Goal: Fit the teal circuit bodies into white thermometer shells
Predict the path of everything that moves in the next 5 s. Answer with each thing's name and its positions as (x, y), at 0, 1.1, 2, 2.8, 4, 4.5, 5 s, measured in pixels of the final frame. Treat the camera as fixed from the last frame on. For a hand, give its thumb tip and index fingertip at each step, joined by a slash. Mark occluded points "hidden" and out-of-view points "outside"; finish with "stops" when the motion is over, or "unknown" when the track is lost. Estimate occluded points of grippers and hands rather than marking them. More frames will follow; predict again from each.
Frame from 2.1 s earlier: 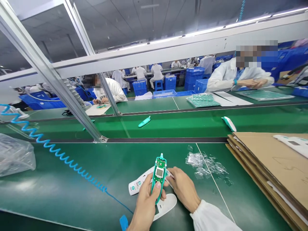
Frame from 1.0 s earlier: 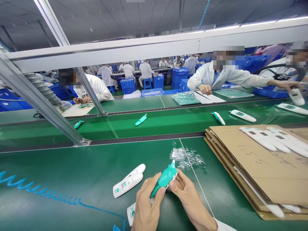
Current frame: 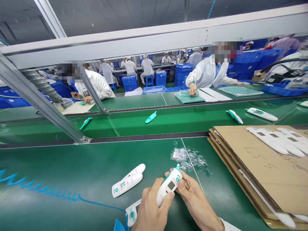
white thermometer shell: (168, 187) (214, 120) stops
teal circuit body: (151, 117) (151, 117) (162, 114) (170, 181) (151, 177) (147, 178) (144, 182)
white thermometer shell: hidden hidden hidden (271, 138) (271, 138) (260, 133) (251, 132)
white thermometer shell: (134, 211) (139, 177) (131, 166) (129, 174) stops
left hand: (169, 191)/(165, 180) (140, 181)/(134, 167) (136, 176)/(136, 173) (169, 182)/(167, 176) (150, 177)/(149, 171) (152, 178)/(152, 174) (156, 185)/(154, 172)
right hand: (178, 177)/(169, 170) (154, 121)/(158, 119) (165, 120)/(166, 120) (176, 179)/(173, 177) (193, 151)/(193, 146) (254, 130)/(262, 133) (237, 126)/(258, 129)

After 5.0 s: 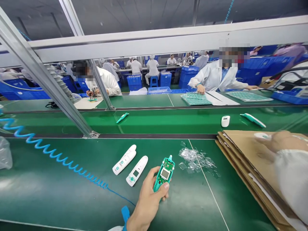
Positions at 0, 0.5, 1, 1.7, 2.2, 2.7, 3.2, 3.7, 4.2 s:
teal circuit body: (165, 174) (159, 172) (156, 176) (161, 171) (158, 177) (164, 195) (166, 201) (173, 187) (176, 181)
white thermometer shell: (264, 137) (184, 130) (183, 129) (177, 182) (164, 196) (170, 200) (169, 207) (172, 193) (174, 187)
left hand: (169, 180)/(165, 169) (163, 174)/(161, 171) (159, 179)/(158, 174) (169, 173)/(165, 174) (157, 188)/(155, 174) (160, 205)/(160, 193) (159, 214)/(159, 199) (169, 202)/(167, 184) (174, 193)/(171, 180)
right hand: (249, 130)/(271, 134) (191, 151)/(189, 151) (180, 127)/(183, 126) (180, 170)/(178, 159) (176, 190)/(172, 171) (171, 201)/(164, 178) (170, 208)/(164, 183) (182, 177)/(173, 176) (183, 176)/(175, 170)

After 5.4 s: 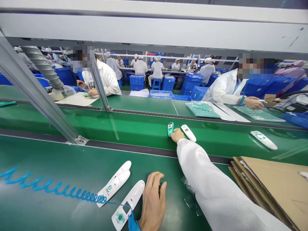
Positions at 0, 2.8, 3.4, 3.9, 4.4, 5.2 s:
teal circuit body: (170, 130) outside outside outside outside (182, 219)
white thermometer shell: hidden outside outside outside outside (174, 215)
left hand: (163, 181)/(166, 177) outside outside/(189, 230) outside outside (177, 223)/(168, 216)
right hand: (169, 133)/(171, 132) outside outside/(199, 225) outside/(201, 228) outside (194, 184)/(192, 183)

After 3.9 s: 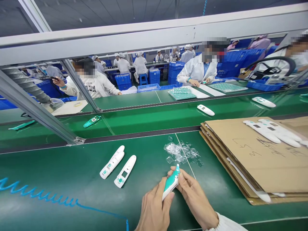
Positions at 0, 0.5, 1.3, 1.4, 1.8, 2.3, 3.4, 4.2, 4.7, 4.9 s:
teal circuit body: (171, 180) (171, 180) (154, 166) (150, 160) (137, 121) hidden hidden hidden hidden hidden
white thermometer shell: (171, 186) (172, 185) (154, 167) (151, 160) (138, 120) (163, 115) stops
teal circuit body: (92, 121) (92, 121) (92, 121) (92, 121) (92, 121) (92, 121) (146, 143) (146, 169) (149, 170) (150, 170)
left hand: (169, 194)/(169, 177) (171, 193)/(168, 178) (156, 170)/(154, 172) (152, 163)/(150, 167) (140, 122)/(140, 124) (127, 128)/(125, 128) (146, 156)/(146, 163) (153, 172)/(156, 180) unknown
right hand: (179, 172)/(170, 168) (182, 174)/(171, 171) (170, 148)/(170, 148) (172, 147)/(171, 150) (180, 144)/(177, 143) (169, 158)/(166, 155) (170, 157)/(169, 159) (177, 158)/(178, 164) (224, 127)/(226, 126) (251, 125)/(256, 125)

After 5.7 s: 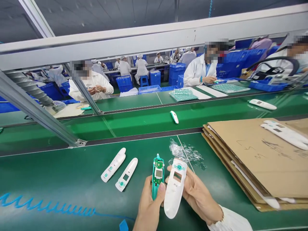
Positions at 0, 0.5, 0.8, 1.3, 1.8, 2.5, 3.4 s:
teal circuit body: (158, 175) (159, 175) (168, 181) (174, 182) (172, 183) (170, 181) hidden
white thermometer shell: (175, 186) (172, 190) (175, 183) (174, 190) (173, 190) (170, 184) (156, 120)
white thermometer shell: (127, 174) (127, 174) (127, 174) (127, 174) (127, 174) (127, 174) (133, 173)
left hand: (163, 180)/(163, 179) (157, 178)/(157, 172) (168, 190)/(166, 176) (171, 198)/(171, 179) (170, 197)/(168, 183) (173, 186)/(174, 188) (128, 180)/(132, 175)
right hand: (186, 177)/(173, 160) (181, 183)/(174, 166) (173, 181)/(171, 168) (182, 171)/(173, 169) (180, 172)/(173, 175) (178, 177)/(170, 173) (154, 124)/(154, 118)

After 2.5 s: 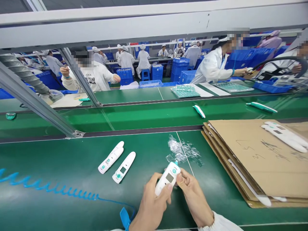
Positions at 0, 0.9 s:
white thermometer shell: (167, 179) (155, 115)
left hand: (171, 181)/(171, 183) (126, 173)/(129, 168)
right hand: (176, 173)/(167, 169) (154, 119)/(154, 113)

